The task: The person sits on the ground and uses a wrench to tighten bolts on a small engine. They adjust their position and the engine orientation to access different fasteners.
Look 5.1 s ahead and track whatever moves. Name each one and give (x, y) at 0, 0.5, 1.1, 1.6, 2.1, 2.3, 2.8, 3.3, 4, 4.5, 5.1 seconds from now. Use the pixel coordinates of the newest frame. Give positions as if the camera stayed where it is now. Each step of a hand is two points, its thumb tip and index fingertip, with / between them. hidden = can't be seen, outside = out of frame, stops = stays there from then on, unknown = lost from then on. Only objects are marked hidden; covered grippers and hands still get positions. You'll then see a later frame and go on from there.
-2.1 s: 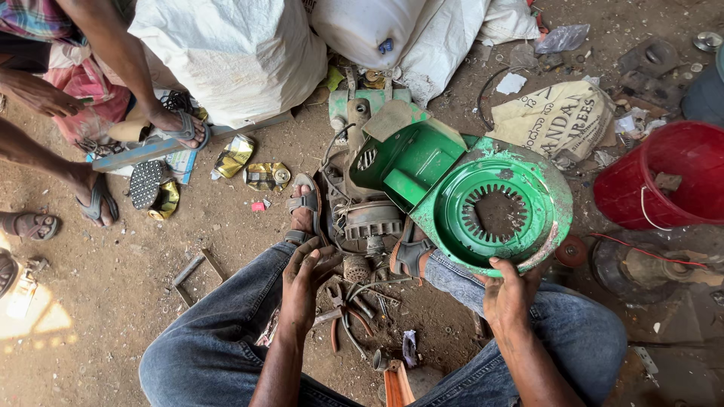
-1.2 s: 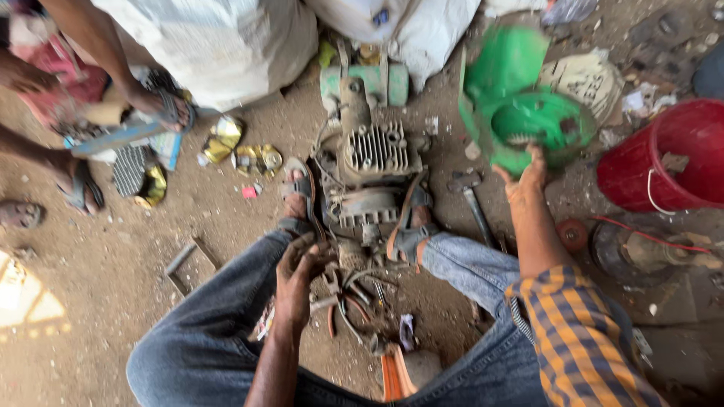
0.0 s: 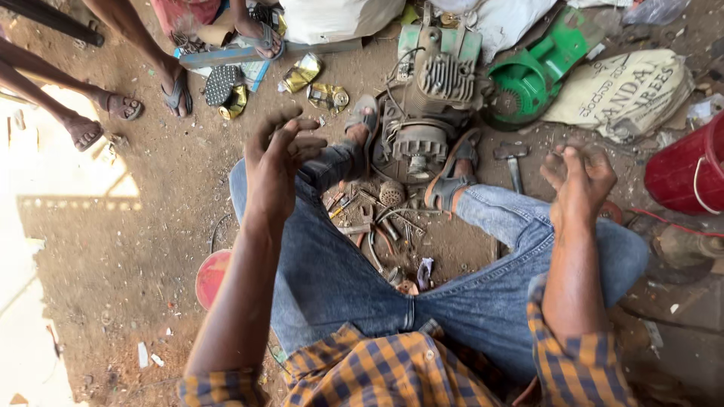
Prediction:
small grey finned engine: (432, 95) (432, 95) (432, 95) (430, 122) (432, 115) (429, 119) (427, 116) (426, 106) (419, 104) stops
left hand: (290, 124)/(295, 110) (398, 115)/(410, 103) (402, 170)/(402, 127) (387, 134)/(390, 135) (393, 147)/(397, 132) (384, 133)/(390, 134) (380, 113)/(392, 112) (371, 118)/(371, 118) (356, 113)/(380, 102) (362, 116)/(374, 95) (386, 89)/(393, 77)
right hand: (566, 156)/(569, 148) (490, 176)/(489, 165) (464, 182)/(470, 166) (468, 185)/(475, 172) (469, 191)/(475, 177) (469, 192)/(476, 179) (470, 187)/(475, 175) (471, 185)/(475, 171) (481, 182)/(485, 165) (500, 170)/(507, 153) (429, 210)/(426, 205)

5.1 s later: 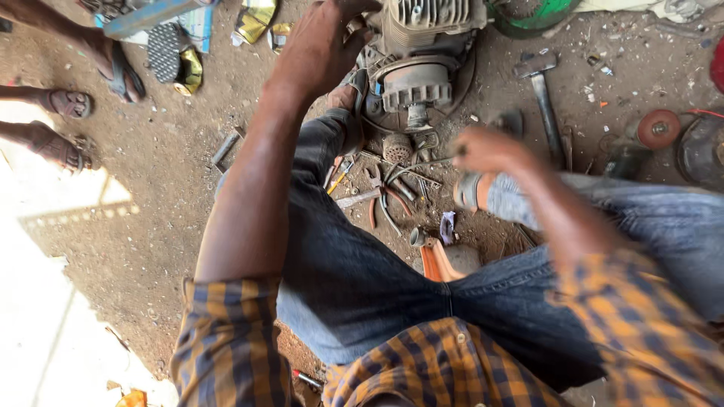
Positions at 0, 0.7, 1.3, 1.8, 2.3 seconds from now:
small grey finned engine: (421, 40) (421, 40) (421, 40) (421, 40) (411, 19)
left hand: (367, 29)/(376, 4) outside (331, 29)/(331, 20) (424, 47)/outside outside
right hand: (453, 164)/(449, 156) (413, 202)/(414, 196) (428, 127)/(426, 128) (474, 21)/(473, 27) outside/(461, 5)

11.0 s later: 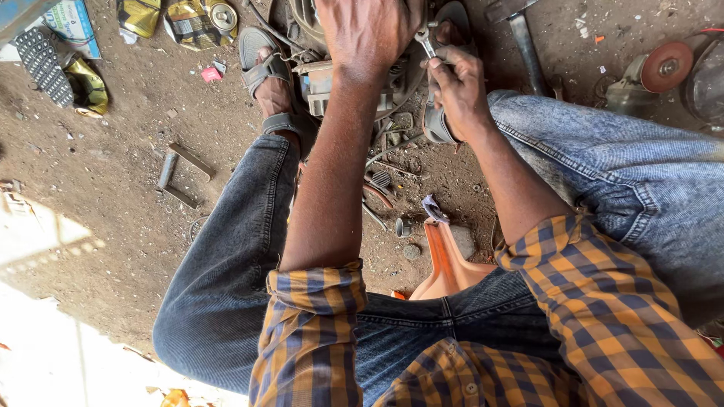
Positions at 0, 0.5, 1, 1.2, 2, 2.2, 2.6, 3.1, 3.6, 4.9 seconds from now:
small grey finned engine: hidden hidden hidden (350, 40) outside outside outside (323, 8) (329, 17) (329, 25)
small steel wrench: (430, 54) (438, 28) hidden hidden hidden hidden hidden hidden (433, 91) hidden
right hand: (430, 59)/(426, 67) (446, 29)/(446, 34) (532, 22)/(529, 18) (598, 69)/(594, 56) (500, 190)/(511, 174) (498, 199)/(510, 184) (632, 148)/(620, 152) (513, 64)/(503, 63) (413, 113)/(421, 101) (393, 58)/(388, 52)

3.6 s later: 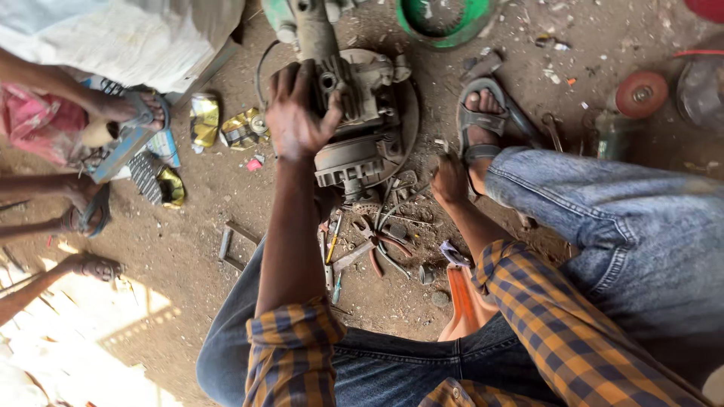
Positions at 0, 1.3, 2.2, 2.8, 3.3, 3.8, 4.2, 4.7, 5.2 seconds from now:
small steel wrench: (442, 151) hidden (433, 196) stops
steel open-ended wrench: hidden (402, 128) (420, 133) (408, 134) (403, 134) (407, 133) (413, 127) (414, 117) (425, 90)
left hand: (337, 93)/(307, 63) (351, 90)/(321, 67) (350, 89)/(319, 65) (353, 84)/(316, 70) (351, 80)/(317, 68) (352, 81)/(317, 67) (354, 81)/(321, 66) (353, 78)/(320, 58) (353, 79)/(323, 63)
right hand: (429, 171)/(435, 161) (400, 130)/(397, 126) (432, 123)/(432, 124) (413, 147)/(410, 132) (409, 147)/(405, 131) (411, 143)/(409, 130) (417, 133)/(415, 124) (417, 120)/(415, 119) (428, 93)/(439, 81)

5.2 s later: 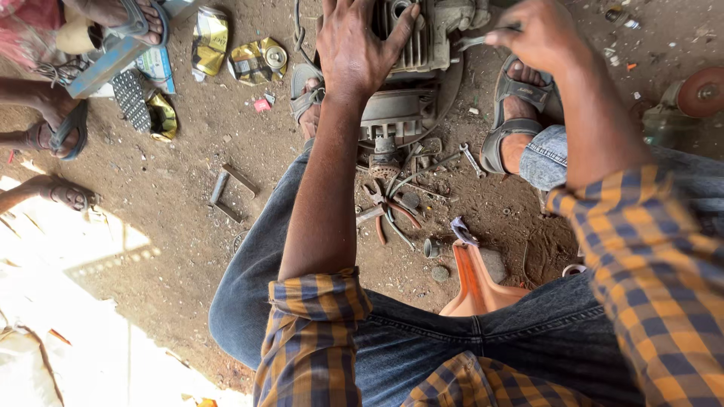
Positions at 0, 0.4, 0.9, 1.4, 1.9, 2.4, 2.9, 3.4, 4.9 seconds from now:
small grey finned engine: (396, 57) (397, 62) (394, 64) (397, 61) (394, 61) (388, 72) stops
steel open-ended wrench: (480, 40) (451, 92) (449, 85) (446, 86) (461, 79) (470, 50) (482, 54) (472, 83) hidden
left hand: (414, 13)/outside (410, 16)/outside (409, 14)/outside (410, 16)/outside (408, 16)/outside (380, 18)/outside (480, 105)/(432, 80) (492, 109)/(439, 75) (497, 104)/(441, 73)
right hand: (485, 43)/(498, 31) (451, 103)/(450, 107) (452, 92)/(449, 101) (446, 95)/(440, 101) (464, 81)/(457, 86) (470, 45)/(500, 16) (493, 55)/(500, 57) (476, 87)/(477, 94) (490, 47)/(509, 11)

